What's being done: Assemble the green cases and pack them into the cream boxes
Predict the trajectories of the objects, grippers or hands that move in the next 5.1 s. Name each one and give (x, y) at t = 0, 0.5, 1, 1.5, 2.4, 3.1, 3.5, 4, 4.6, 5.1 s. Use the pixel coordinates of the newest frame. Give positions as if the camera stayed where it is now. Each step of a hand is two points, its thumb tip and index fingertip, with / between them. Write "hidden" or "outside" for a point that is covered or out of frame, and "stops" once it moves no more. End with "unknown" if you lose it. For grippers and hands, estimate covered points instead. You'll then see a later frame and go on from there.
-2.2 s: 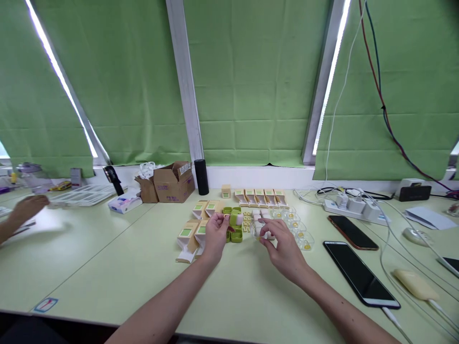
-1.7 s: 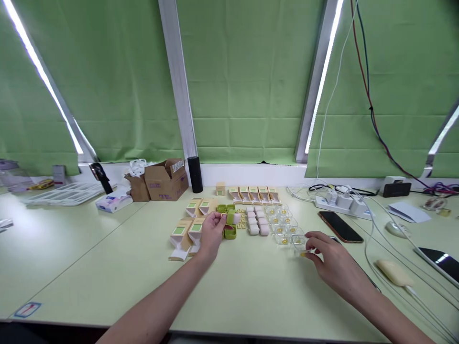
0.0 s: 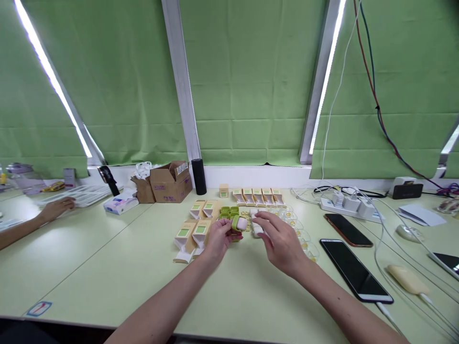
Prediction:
green plastic case: (236, 224) (241, 225) (253, 220) (251, 220) (247, 225) (246, 227) (249, 224) (248, 224) (241, 217) (241, 217)
white rounded insert: (242, 224) (247, 225) (260, 221) (257, 220) (253, 227) (252, 227) (255, 224) (255, 223) (267, 214) (270, 214)
left hand: (237, 220)/(233, 226) (235, 216)/(237, 230) (235, 215)/(232, 221) (249, 217)/(249, 213) (249, 228)/(251, 219) (247, 227)/(253, 222) (252, 233)/(252, 218) (255, 229)/(252, 217) (242, 219)/(239, 208) (241, 218)/(238, 208)
right hand: (265, 232)/(252, 222) (250, 229)/(246, 221) (257, 222)/(259, 222) (253, 224)/(258, 217) (255, 232)/(249, 219) (254, 231)/(248, 221) (256, 229)/(252, 219) (254, 224)/(252, 220) (273, 210)/(266, 213) (269, 214)/(267, 206)

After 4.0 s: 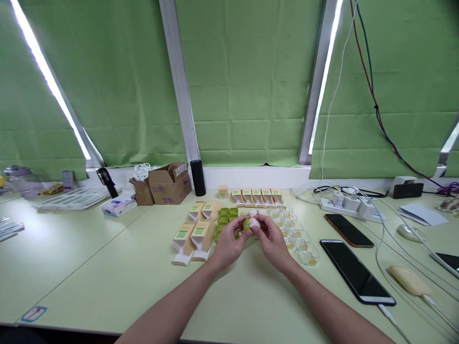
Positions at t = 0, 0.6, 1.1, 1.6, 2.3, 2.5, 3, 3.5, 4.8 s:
green plastic case: (247, 226) (240, 218) (239, 218) (240, 218) (242, 219) (242, 219) (243, 219) (243, 217) (253, 226)
white rounded insert: (254, 225) (267, 215) (269, 214) (268, 227) (269, 242) (269, 242) (269, 242) hidden hidden
left hand: (254, 230)/(251, 218) (241, 220)/(238, 209) (240, 219)/(237, 209) (242, 221)/(238, 210) (243, 222)/(239, 211) (243, 223)/(240, 211) (244, 223)/(240, 214) (240, 219)/(240, 219) (248, 227)/(247, 220)
right hand: (253, 226)/(251, 221) (272, 211)/(265, 213) (268, 215)/(266, 207) (273, 232)/(267, 222) (282, 245)/(274, 246) (281, 246)/(273, 246) (274, 236)/(266, 229) (247, 232)/(245, 212) (251, 233)/(252, 219)

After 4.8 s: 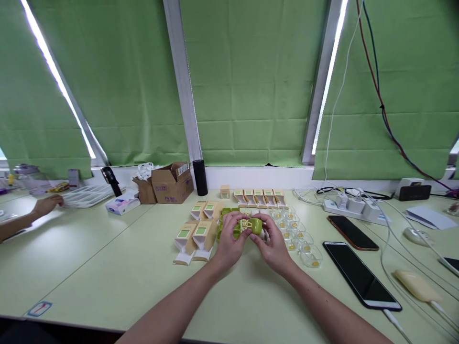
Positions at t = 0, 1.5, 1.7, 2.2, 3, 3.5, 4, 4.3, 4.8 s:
left hand: (250, 227)/(249, 220) (246, 226)/(248, 227) (246, 227)/(248, 227) (246, 228)/(248, 229) (250, 230)/(247, 217) (252, 232)/(249, 215) (251, 232)/(250, 219) (254, 237)/(255, 222) (253, 236)/(256, 223)
right hand: (253, 234)/(254, 219) (252, 234)/(252, 218) (251, 234)/(251, 219) (251, 235)/(251, 220) (257, 225)/(254, 213) (259, 232)/(254, 216) (259, 232)/(253, 219) (261, 229)/(252, 226) (261, 229)/(254, 230)

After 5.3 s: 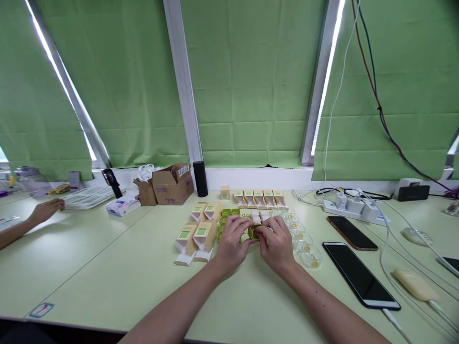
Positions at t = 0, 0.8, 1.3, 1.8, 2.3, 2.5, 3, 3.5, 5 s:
green plastic case: (254, 231) (253, 230) (253, 229) (252, 228) (251, 227) (242, 222) (237, 215) stops
left hand: (254, 237)/(256, 223) (252, 235)/(255, 222) (249, 234)/(253, 222) (249, 234)/(252, 220) (248, 232)/(251, 219) (239, 226)/(241, 214) (236, 222)/(234, 209) (237, 220)/(234, 208) (229, 211)/(233, 218)
right hand: (261, 229)/(256, 234) (260, 229)/(255, 235) (260, 229)/(255, 234) (260, 229)/(255, 234) (260, 229)/(255, 235) (257, 231)/(253, 236) (256, 233)/(251, 237) (255, 235)/(254, 239) (259, 242)/(250, 242)

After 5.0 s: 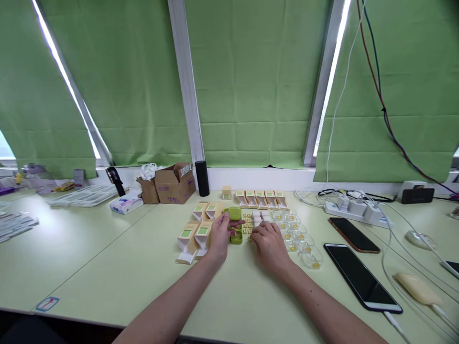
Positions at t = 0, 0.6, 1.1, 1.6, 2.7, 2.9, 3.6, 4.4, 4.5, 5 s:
green plastic case: (235, 214) (236, 237) (236, 249) (236, 249) (236, 249) (236, 249) (236, 249) (236, 249) (236, 249) hidden
cream cardboard box: (227, 193) (227, 193) (227, 193) (227, 193) (227, 193) (227, 192) (229, 192) (235, 184) (240, 194) (263, 262)
left hand: (231, 210)/(234, 217) (232, 245)/(232, 251) (233, 255)/(233, 262) (233, 255)/(233, 262) (229, 201)/(230, 192) (231, 199)/(231, 191) (233, 199)/(231, 195) (236, 189)/(237, 182) (238, 201)/(243, 193) (251, 273)/(269, 261)
right hand: (260, 242)/(251, 242) (262, 235)/(255, 235) (260, 236)/(253, 236) (260, 236)/(252, 238) (254, 239)/(249, 240) (253, 241)/(246, 239) (251, 242)/(246, 244) (266, 225)/(259, 218) (272, 220)/(265, 213) (273, 229)/(267, 226)

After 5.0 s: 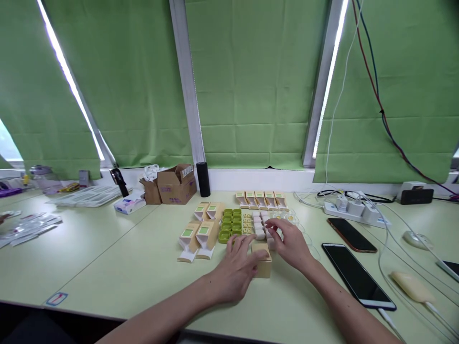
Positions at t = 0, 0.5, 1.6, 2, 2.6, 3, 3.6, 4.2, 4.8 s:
cream cardboard box: (261, 261) (258, 255) (258, 251) (256, 240) (251, 235) stops
left hand: (250, 271)/(267, 259) (243, 251)/(252, 230) (262, 266)/(249, 246) (256, 252)/(252, 233) (247, 245)/(251, 236) (246, 246)/(253, 235) (247, 248)/(250, 231) (249, 246)/(253, 226) (247, 243)/(248, 223)
right hand: (271, 229)/(266, 226) (268, 232)/(263, 238) (271, 230)/(266, 229) (268, 235)/(265, 225) (261, 244)/(258, 225) (260, 247)/(257, 228) (266, 236)/(265, 223) (278, 234)/(267, 224) (272, 237)/(260, 232)

